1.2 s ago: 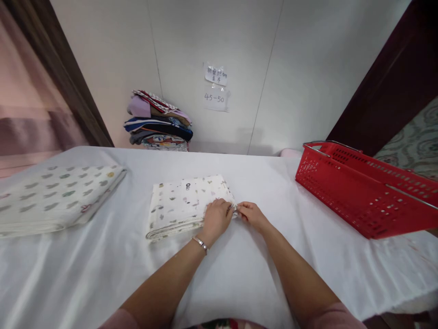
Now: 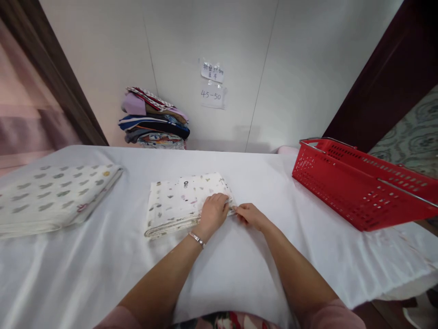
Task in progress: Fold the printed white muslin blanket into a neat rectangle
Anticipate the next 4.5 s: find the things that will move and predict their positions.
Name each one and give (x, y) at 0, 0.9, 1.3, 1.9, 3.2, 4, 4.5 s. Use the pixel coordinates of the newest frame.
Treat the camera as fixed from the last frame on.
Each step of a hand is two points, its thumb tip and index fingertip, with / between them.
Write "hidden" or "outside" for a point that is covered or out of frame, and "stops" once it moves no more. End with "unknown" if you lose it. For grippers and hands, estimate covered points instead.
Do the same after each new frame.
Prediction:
white printed muslin blanket: (189, 202) (188, 201) (188, 202) (188, 202) (191, 200) (188, 192) (190, 189)
left hand: (226, 204)/(229, 201) (224, 203)/(227, 198) (225, 204)/(229, 199) (227, 209)/(231, 208) (154, 233)/(160, 222) (141, 167)/(147, 162) (148, 142)/(150, 141)
right hand: (233, 207)/(237, 215) (238, 205)/(238, 209) (231, 209)/(237, 214) (234, 201)/(231, 203) (231, 195)/(228, 189) (221, 158)/(217, 156) (206, 137)/(204, 135)

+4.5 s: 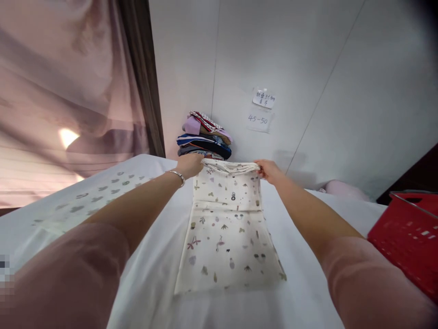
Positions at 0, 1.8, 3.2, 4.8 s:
white printed muslin blanket: (228, 224) (228, 233) (231, 234) (206, 280)
left hand: (199, 164)/(201, 162) (208, 228)/(213, 222) (200, 263)/(183, 240) (156, 245)/(158, 231)
right hand: (255, 165)/(253, 163) (276, 230)/(273, 228) (280, 250)/(276, 236) (273, 288)/(266, 277)

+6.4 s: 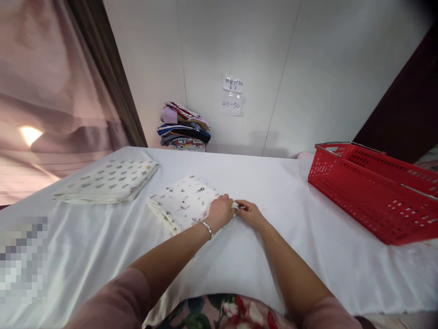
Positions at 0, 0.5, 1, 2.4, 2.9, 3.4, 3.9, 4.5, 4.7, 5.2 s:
white printed muslin blanket: (188, 204) (189, 205) (189, 204) (192, 208) (192, 210) (201, 215) (203, 216) (198, 216) (203, 214) (211, 201)
left hand: (233, 208)/(232, 207) (230, 205)/(232, 205) (230, 203)/(232, 198) (223, 207)/(224, 200) (214, 204)/(212, 196) (213, 208)/(211, 198) (194, 207)/(189, 198) (192, 207)/(188, 199) (175, 198)/(171, 192) (175, 192)/(171, 194)
right hand: (238, 210)/(234, 203) (238, 207)/(233, 204) (238, 208)/(233, 207) (238, 210)/(233, 207) (237, 209)/(231, 206) (240, 212)/(234, 208) (241, 211)/(240, 207) (220, 222)/(217, 212) (223, 213)/(224, 204) (227, 185)/(229, 182)

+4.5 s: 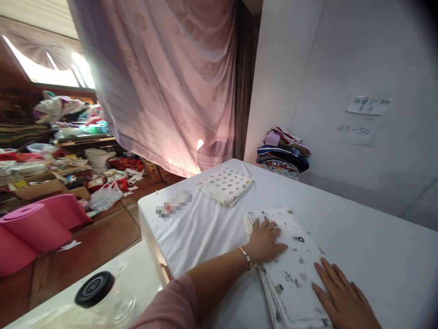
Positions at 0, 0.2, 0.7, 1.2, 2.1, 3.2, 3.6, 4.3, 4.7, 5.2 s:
white printed muslin blanket: (289, 260) (296, 264) (310, 252) (311, 231) stops
left hand: (288, 247)/(282, 232) (269, 223)/(264, 213) (269, 215)/(263, 214) (273, 214)/(271, 213) (292, 237)/(294, 237) (288, 240)/(295, 240) (292, 241)/(296, 239) (294, 240)/(296, 239) stops
right hand: (320, 296)/(314, 273) (330, 287)/(329, 269) (343, 244)/(344, 240) (321, 254)/(313, 249) (333, 267)/(325, 260) (338, 282)/(324, 263) (376, 282)/(362, 269) (364, 258)/(375, 272) (365, 270)/(375, 283) (368, 281)/(379, 294)

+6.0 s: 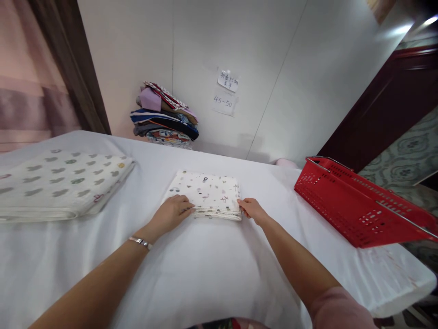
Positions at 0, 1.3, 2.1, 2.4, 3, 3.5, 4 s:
left hand: (194, 209)/(195, 209) (194, 209)/(195, 209) (194, 209)/(195, 208) (194, 209)/(195, 208) (194, 209)/(195, 209) (194, 209)/(195, 208) (187, 215)/(194, 208)
right hand: (238, 200)/(242, 207) (238, 204)/(243, 208) (238, 207)/(243, 211) (236, 207)/(242, 211) (238, 203)/(241, 206) (236, 213)/(240, 214) (234, 213)/(239, 218)

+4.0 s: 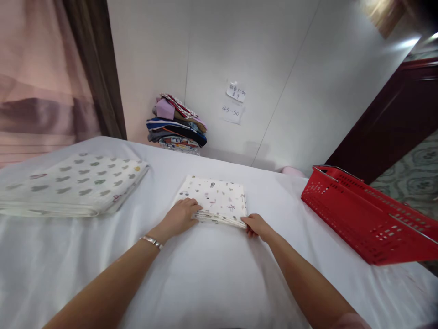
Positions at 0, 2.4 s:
white printed muslin blanket: (212, 200) (218, 209)
left hand: (195, 218)/(202, 211) (244, 186)/(239, 186)
right hand: (241, 219)/(245, 224) (251, 220)/(250, 225)

